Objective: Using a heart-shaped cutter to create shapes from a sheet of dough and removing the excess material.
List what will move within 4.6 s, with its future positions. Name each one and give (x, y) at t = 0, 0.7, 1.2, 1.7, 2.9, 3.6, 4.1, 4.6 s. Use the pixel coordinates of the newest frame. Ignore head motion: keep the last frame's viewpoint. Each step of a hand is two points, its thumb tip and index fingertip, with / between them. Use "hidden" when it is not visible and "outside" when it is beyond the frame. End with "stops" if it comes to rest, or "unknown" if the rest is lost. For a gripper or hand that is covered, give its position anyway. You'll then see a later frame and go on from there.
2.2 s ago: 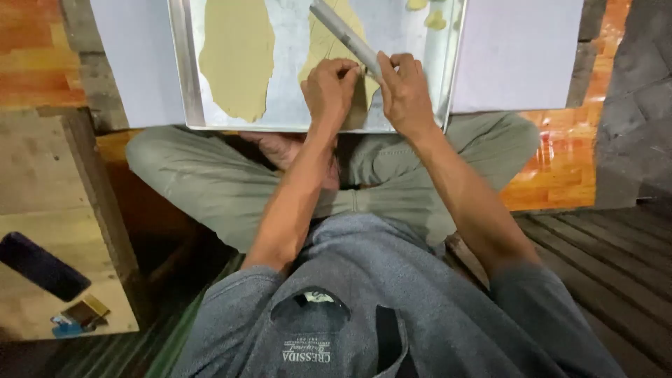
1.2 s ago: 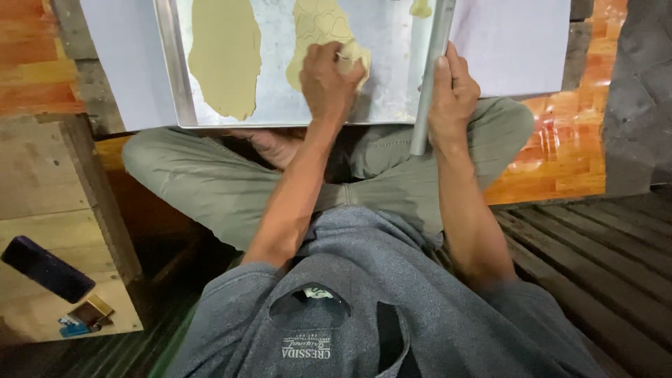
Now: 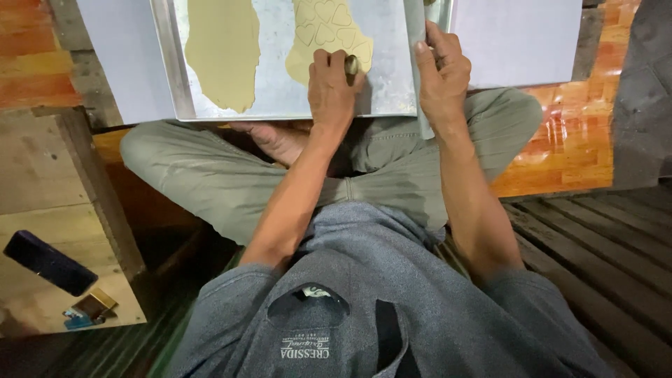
heart-shaped metal cutter: (351, 66) (357, 73) (357, 74) (357, 74) (358, 79) (340, 63) (347, 61) (347, 61)
gray pipe rolling pin: (420, 45) (391, 43) (358, 59) (357, 62) (407, 35) (426, 41) (360, 48) (353, 53)
left hand: (359, 75)/(345, 58) (358, 88)/(354, 58) (346, 84)/(343, 85) (349, 78)/(348, 89) (358, 93)/(353, 64) (345, 71)/(339, 48) (335, 67)/(334, 66) (339, 65)/(340, 72)
right hand: (419, 47)/(425, 23) (391, 53)/(389, 26) (366, 71)/(358, 49) (367, 76)/(355, 51) (410, 50)/(415, 19) (425, 40)/(434, 11) (367, 58)/(361, 34) (363, 66)/(351, 40)

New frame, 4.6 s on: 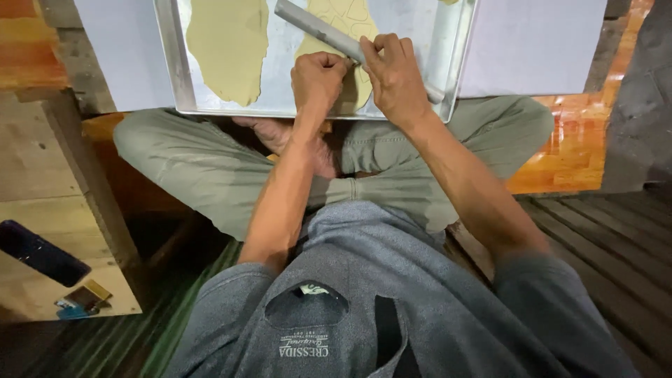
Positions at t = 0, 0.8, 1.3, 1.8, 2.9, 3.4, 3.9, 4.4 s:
heart-shaped metal cutter: (353, 60) (353, 60) (349, 61) (318, 53) (330, 63) stops
gray pipe rolling pin: (359, 53) (361, 59) (389, 43) (422, 39) (356, 54) (350, 60) (348, 64) (353, 66)
left hand: (343, 63)/(343, 70) (334, 70)/(339, 76) (350, 78)/(344, 42) (323, 62)/(317, 35) (306, 60)/(295, 40) (323, 60)/(325, 68) (325, 60)/(327, 74) (307, 42)/(307, 58)
right hand: (369, 67)/(359, 39) (370, 72)/(360, 46) (394, 59)/(395, 27) (420, 55)/(430, 25) (369, 70)/(361, 46) (360, 71)/(346, 46) (366, 79)/(344, 50) (369, 80)/(347, 52)

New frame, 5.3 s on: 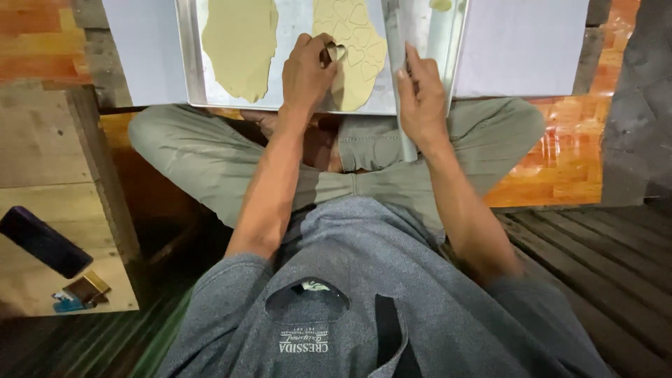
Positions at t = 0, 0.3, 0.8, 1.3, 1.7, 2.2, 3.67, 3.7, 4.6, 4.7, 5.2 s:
heart-shaped metal cutter: (334, 53) (305, 38) (316, 53) (317, 53) stops
gray pipe rolling pin: (399, 65) (408, 75) (411, 75) (382, 52) (350, 54) (351, 48) (364, 47) (364, 47) (336, 54) (336, 52) (341, 34)
left hand: (333, 66)/(330, 42) (312, 50)/(301, 28) (319, 66)/(309, 42) (320, 65)/(310, 42) (304, 60)/(297, 42) (308, 59)/(308, 47) (322, 69)/(314, 41) (323, 68)/(313, 41) (307, 54)/(309, 54) (307, 55)/(311, 54) (323, 70)/(313, 41)
right hand: (402, 75)/(406, 45) (411, 84)/(418, 59) (413, 81)/(420, 56) (385, 65)/(385, 38) (362, 69)/(349, 42) (359, 65)/(351, 36) (369, 60)/(364, 31) (368, 60)/(365, 31) (348, 67)/(334, 38) (347, 67)/(333, 36) (354, 54)/(346, 24)

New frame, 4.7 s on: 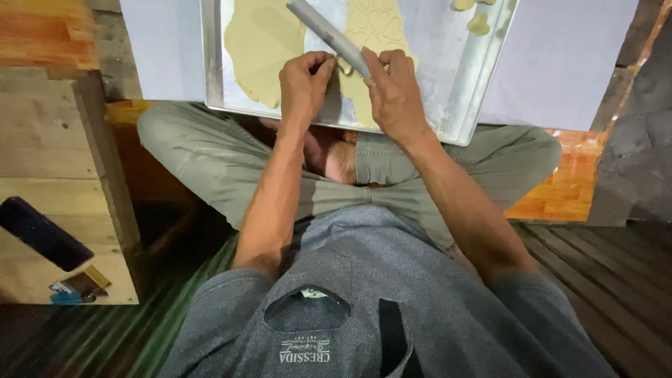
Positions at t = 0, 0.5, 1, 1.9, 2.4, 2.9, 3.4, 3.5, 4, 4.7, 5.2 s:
gray pipe rolling pin: (361, 66) (370, 49) (378, 46) (377, 39) (374, 50) (365, 64) (366, 69) (366, 72) (375, 76) (389, 65) (474, 116)
left hand: (330, 65)/(332, 63) (343, 80)/(336, 49) (345, 80)/(332, 57) (340, 76)/(345, 48) (328, 74)/(326, 38) (336, 16)/outside (328, 20)/outside (331, 22)/outside (328, 30)/outside (321, 39)/outside (340, 83)/(349, 69)
right hand: (371, 82)/(362, 50) (380, 70)/(377, 40) (389, 70)/(387, 38) (387, 66)/(388, 36) (382, 71)/(380, 41) (374, 78)/(366, 49) (370, 80)/(364, 55) (372, 79)/(365, 53) (378, 83)/(367, 60) (396, 77)/(394, 55) (477, 135)/(481, 114)

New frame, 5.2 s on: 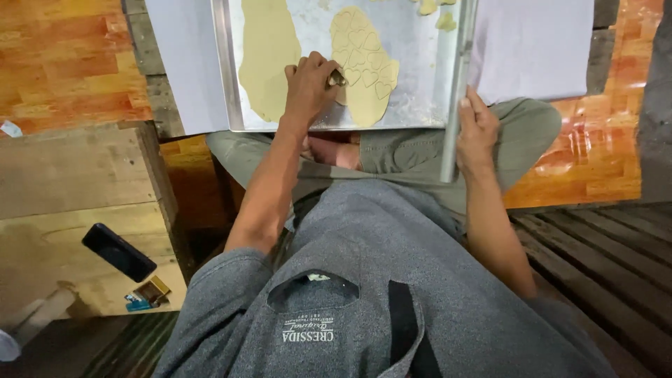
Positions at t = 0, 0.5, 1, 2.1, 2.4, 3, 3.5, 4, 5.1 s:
heart-shaped metal cutter: (336, 78) (332, 97) (341, 94) stops
gray pipe rolling pin: (458, 89) (477, 95) (474, 94) (472, 88) (441, 68) (352, 83) (351, 83) (351, 89) (363, 86)
left hand: (334, 86)/(339, 72) (339, 105)/(334, 85) (347, 102)/(334, 86) (341, 105)/(333, 85) (338, 100)/(330, 84) (333, 87)/(331, 95) (336, 86)/(332, 99) (313, 86)/(302, 86) (313, 88)/(296, 81)
right hand: (463, 106)/(465, 86) (480, 109)/(481, 92) (476, 107)/(478, 91) (474, 101)/(475, 83) (447, 84)/(447, 55) (357, 90)/(347, 71) (359, 90)/(344, 71) (360, 95)/(344, 77) (368, 90)/(355, 75)

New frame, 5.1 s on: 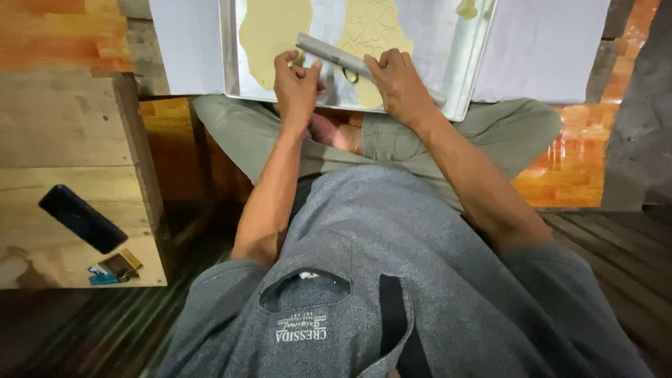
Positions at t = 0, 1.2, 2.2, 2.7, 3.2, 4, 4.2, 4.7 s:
heart-shaped metal cutter: (351, 73) (362, 79) (368, 73) (372, 74) (373, 78) (373, 78) (373, 78) hidden
gray pipe rolling pin: (371, 70) (513, 105) (508, 103) (501, 95) (375, 62) (489, 25) (490, 39) (502, 22)
left hand: (316, 66)/(297, 55) (360, 91)/(371, 67) (363, 84)/(370, 61) (361, 77)/(362, 50) (348, 74)/(345, 77) (327, 77)/(324, 71) (327, 75)/(324, 72) (324, 60)/(316, 54)
right hand: (375, 76)/(363, 58) (520, 110)/(520, 94) (516, 107)/(517, 90) (513, 88)/(517, 66) (382, 75)/(373, 49) (492, 41)/(492, 31) (492, 42)/(492, 40) (346, 18)/outside

